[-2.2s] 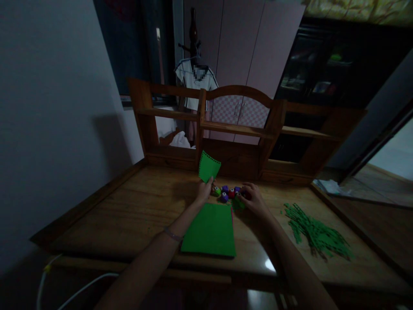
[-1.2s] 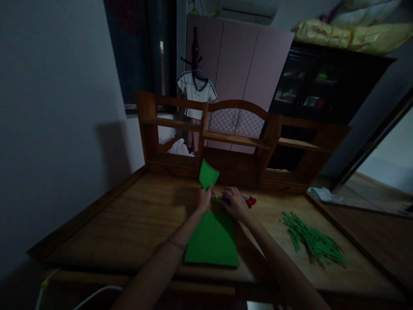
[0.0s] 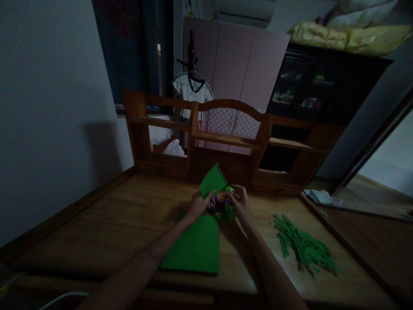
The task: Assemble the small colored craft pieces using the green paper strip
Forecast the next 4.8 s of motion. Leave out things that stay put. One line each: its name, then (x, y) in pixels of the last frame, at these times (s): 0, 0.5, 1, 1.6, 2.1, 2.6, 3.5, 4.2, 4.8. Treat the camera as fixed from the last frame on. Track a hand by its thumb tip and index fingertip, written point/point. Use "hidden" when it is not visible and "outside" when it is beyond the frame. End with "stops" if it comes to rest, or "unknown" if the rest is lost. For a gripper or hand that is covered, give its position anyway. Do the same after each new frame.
green paper sheet with punched edge: (213, 180) (212, 181) (215, 182) (216, 183) (219, 187) stops
right hand: (230, 194)/(233, 188) (226, 196)/(228, 190) (227, 196)/(229, 190) (227, 196)/(229, 190) (225, 198)/(227, 193) (225, 200)/(227, 195) stops

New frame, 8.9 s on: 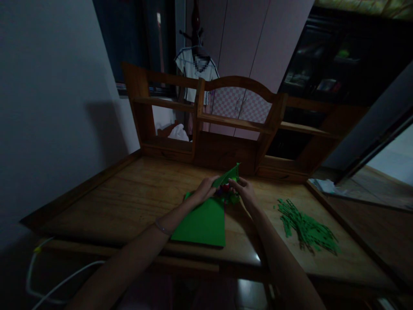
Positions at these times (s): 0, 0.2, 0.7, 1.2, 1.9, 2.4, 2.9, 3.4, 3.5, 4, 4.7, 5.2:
green paper sheet with punched edge: (228, 175) (229, 175) (228, 175) (227, 174) (222, 167) (222, 168) (223, 167) (221, 165) (221, 165) (221, 166) stops
left hand: (220, 186)/(223, 184) (220, 186)/(224, 184) (219, 187)/(223, 184) (219, 183)/(221, 183) (217, 176)/(219, 180) (218, 176)/(219, 181) (219, 176)/(219, 180) (220, 177)/(218, 188) (220, 177)/(219, 189) (219, 176)/(218, 188) stops
right hand: (232, 181)/(231, 183) (233, 181)/(231, 183) (233, 180)/(230, 182) (228, 184)/(228, 185) (238, 176)/(233, 182) (241, 175)/(232, 187) (243, 174)/(234, 183) (239, 175)/(236, 179) (238, 176)/(236, 180) (238, 178)/(237, 180) (234, 179)/(234, 182) (238, 177)/(236, 180)

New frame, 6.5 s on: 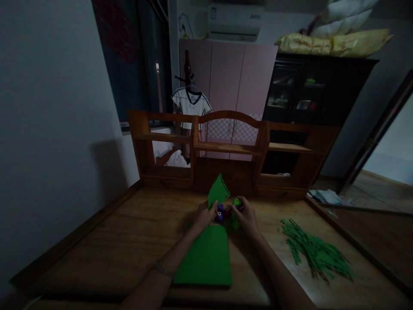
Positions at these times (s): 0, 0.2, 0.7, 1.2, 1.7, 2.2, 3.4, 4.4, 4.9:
left hand: (216, 202)/(216, 212) (216, 202)/(216, 214) (216, 203)/(216, 214) (215, 202)/(216, 209) (215, 201)/(215, 210) (214, 201)/(215, 209) (217, 203)/(217, 210) (217, 203)/(218, 203) unknown

